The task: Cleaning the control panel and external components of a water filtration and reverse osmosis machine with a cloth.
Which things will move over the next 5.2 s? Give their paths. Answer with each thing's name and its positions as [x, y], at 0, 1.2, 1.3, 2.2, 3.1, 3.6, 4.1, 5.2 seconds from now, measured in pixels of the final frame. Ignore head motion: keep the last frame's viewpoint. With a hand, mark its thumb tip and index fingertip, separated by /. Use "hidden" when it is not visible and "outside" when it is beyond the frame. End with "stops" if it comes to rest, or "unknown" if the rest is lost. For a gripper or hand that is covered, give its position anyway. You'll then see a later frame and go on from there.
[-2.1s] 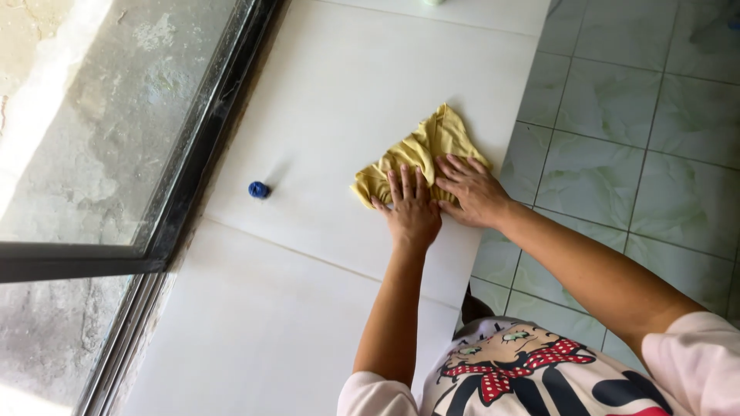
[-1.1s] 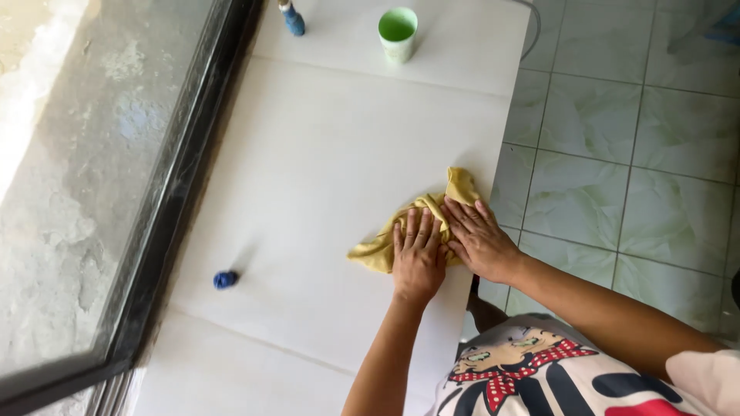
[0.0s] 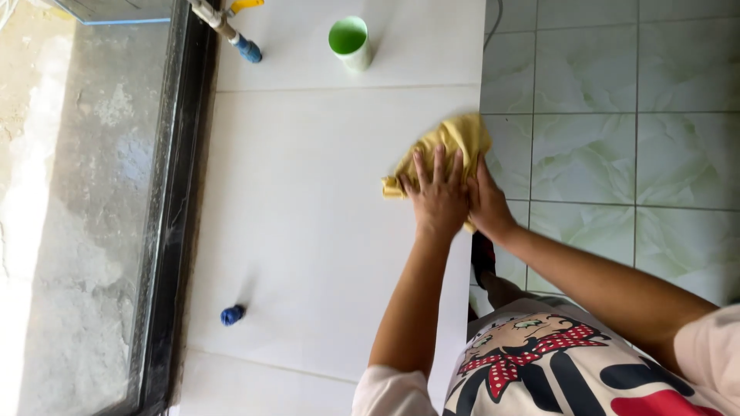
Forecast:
yellow cleaning cloth: [445, 153] outside outside outside outside outside outside outside
left hand: [466, 188]/[457, 153] outside outside outside outside outside outside outside
right hand: [468, 184]/[480, 155] outside outside outside outside outside outside outside

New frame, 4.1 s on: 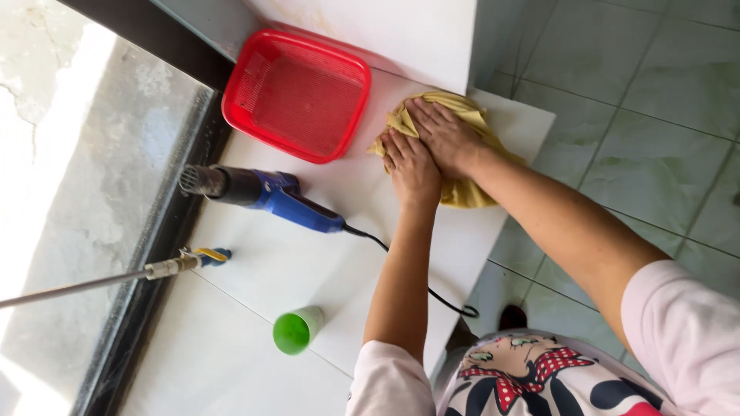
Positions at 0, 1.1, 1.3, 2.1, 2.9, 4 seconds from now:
yellow cleaning cloth: [445, 141] outside outside outside outside hidden
left hand: [420, 152]/[404, 135] outside outside outside unknown
right hand: [422, 145]/[409, 110] outside outside outside outside unknown

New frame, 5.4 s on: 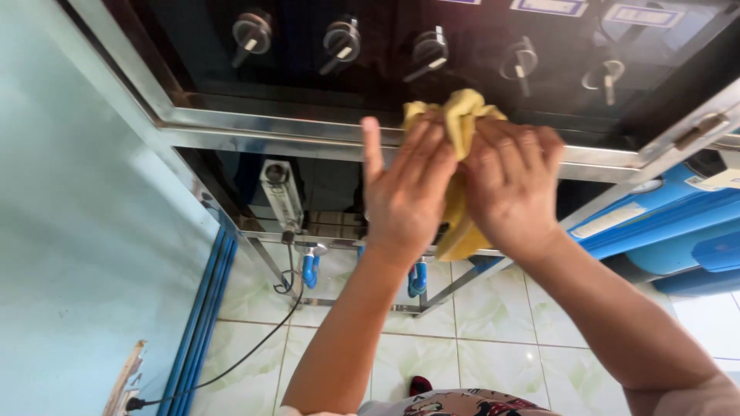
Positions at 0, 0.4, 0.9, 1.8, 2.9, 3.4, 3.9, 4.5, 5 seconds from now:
yellow cleaning cloth: [460, 144] [271, 111] [565, 130] [271, 111] [391, 146] [232, 121] [494, 145] [401, 150] [69, 55]
left hand: [444, 154]/[453, 137] [255, 138]/[269, 115] [572, 166]/[578, 135] [258, 132]/[264, 113] [364, 155]/[376, 131] [211, 136]/[208, 107] [485, 171]/[488, 145] [381, 167]/[386, 150] [45, 69]/[39, 39]
right hand: [465, 160]/[470, 134] [293, 149]/[283, 102] [576, 170]/[582, 156] [289, 157]/[282, 109] [400, 159]/[399, 143] [252, 154]/[231, 109] [508, 179]/[513, 168] [425, 179]/[419, 162] [108, 94]/[72, 41]

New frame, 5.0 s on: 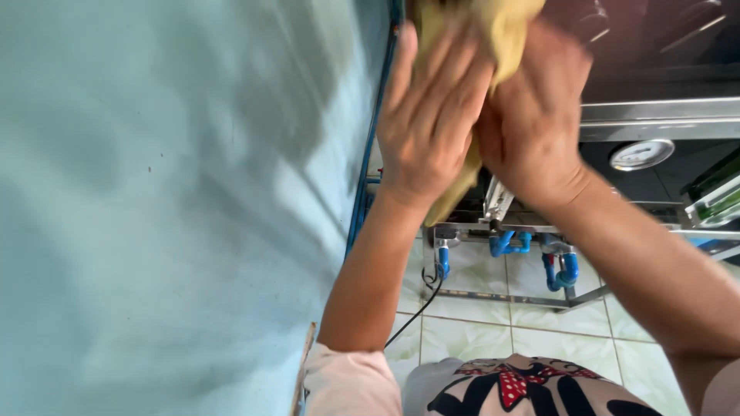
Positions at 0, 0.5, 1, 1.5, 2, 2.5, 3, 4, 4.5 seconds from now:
yellow cleaning cloth: [486, 64] [465, 80] [450, 92] [539, 112] outside [674, 113] [541, 158] [542, 209] [565, 173]

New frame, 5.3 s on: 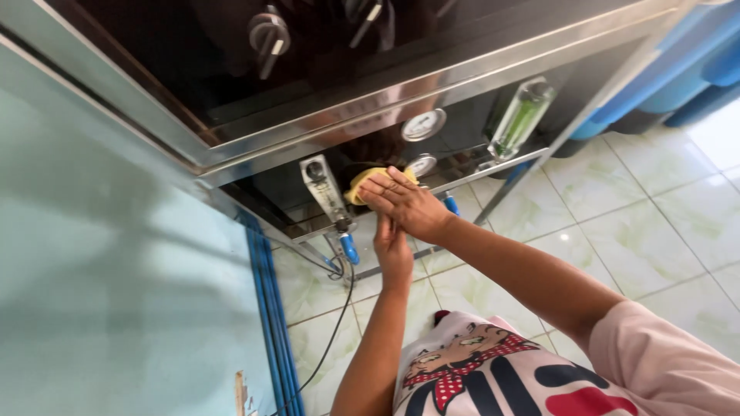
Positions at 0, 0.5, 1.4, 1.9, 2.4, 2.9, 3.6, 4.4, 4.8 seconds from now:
yellow cleaning cloth: [376, 185] [372, 179] [369, 194] [305, 169] [289, 181] [371, 160] [291, 211] [221, 212] [261, 217]
left hand: [400, 218]/[385, 194] [395, 214]/[379, 190] [390, 228]/[378, 205] [333, 204]/[328, 175] [316, 203]/[311, 175] [392, 199]/[376, 165] [288, 251]/[277, 233] [290, 248]/[244, 211] [303, 254]/[272, 229]
right hand: [387, 212]/[362, 186] [382, 203]/[362, 180] [379, 219]/[354, 202] [315, 203]/[291, 165] [299, 209]/[279, 169] [362, 178]/[369, 125] [277, 248]/[266, 209] [219, 238]/[209, 207] [261, 250]/[252, 243]

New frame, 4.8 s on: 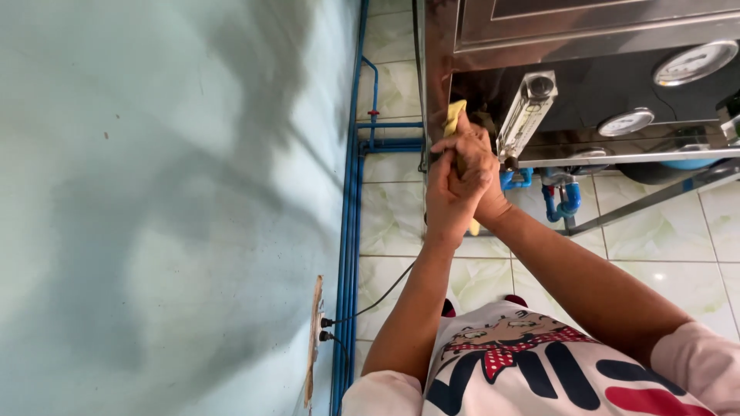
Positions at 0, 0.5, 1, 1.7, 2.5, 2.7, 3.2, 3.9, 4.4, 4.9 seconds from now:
yellow cleaning cloth: [458, 127] [466, 161] [513, 165] [682, 162] [661, 151] [721, 148] outside [680, 150] outside outside
left hand: [490, 177]/[458, 145] [479, 196]/[468, 176] [522, 203]/[517, 182] [688, 205]/[672, 188] [667, 197]/[661, 181] [732, 192]/[724, 171] outside [672, 184]/[673, 177] outside [737, 185]/[733, 178]
right hand: [444, 161]/[439, 151] [450, 192]/[448, 176] [503, 209]/[504, 174] [643, 198]/[655, 174] [636, 191]/[648, 159] [692, 186]/[703, 163] [729, 188]/outside [640, 182]/[653, 157] outside [704, 177]/[711, 168]

